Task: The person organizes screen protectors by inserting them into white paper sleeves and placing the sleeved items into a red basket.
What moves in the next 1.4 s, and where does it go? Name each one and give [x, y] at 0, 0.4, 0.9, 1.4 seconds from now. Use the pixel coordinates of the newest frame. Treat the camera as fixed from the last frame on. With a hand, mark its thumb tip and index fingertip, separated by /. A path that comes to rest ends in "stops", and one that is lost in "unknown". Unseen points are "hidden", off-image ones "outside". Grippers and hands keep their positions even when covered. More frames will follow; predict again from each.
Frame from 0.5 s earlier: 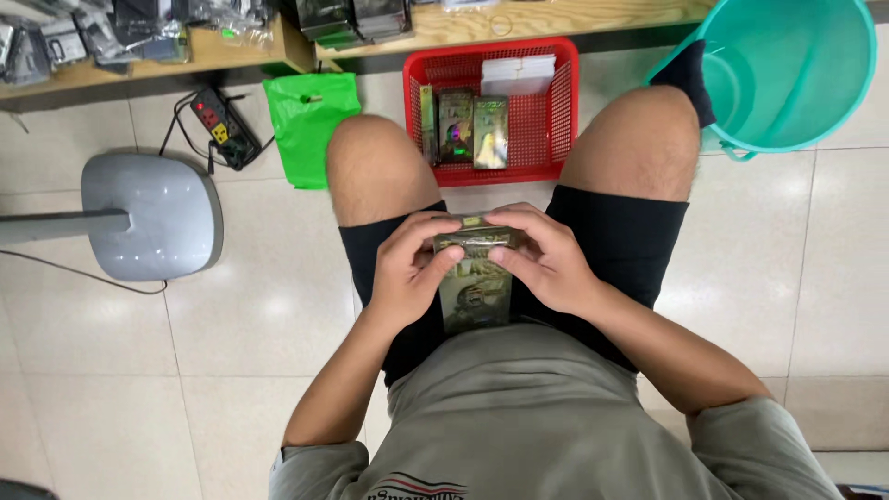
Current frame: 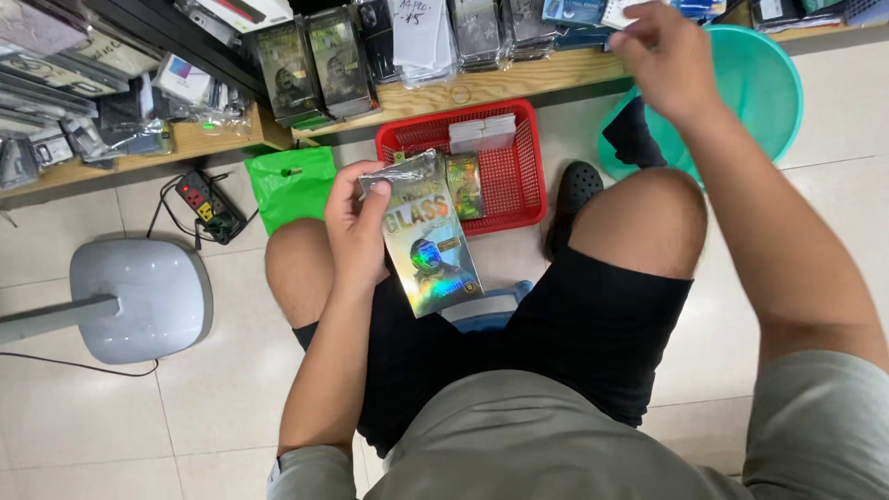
holographic screen protector pack: [424, 233] [419, 197] [371, 211] [312, 276]
white label sheet pack: [622, 12] [622, 12] outside [610, 75]
left hand: [384, 183]/[383, 170] [379, 147]/[376, 140] [322, 177]/[321, 168] [264, 240]/[250, 219]
right hand: [611, 45]/[621, 20] [624, 50]/outside [641, 31]/[643, 29] [671, 129]/[674, 115]

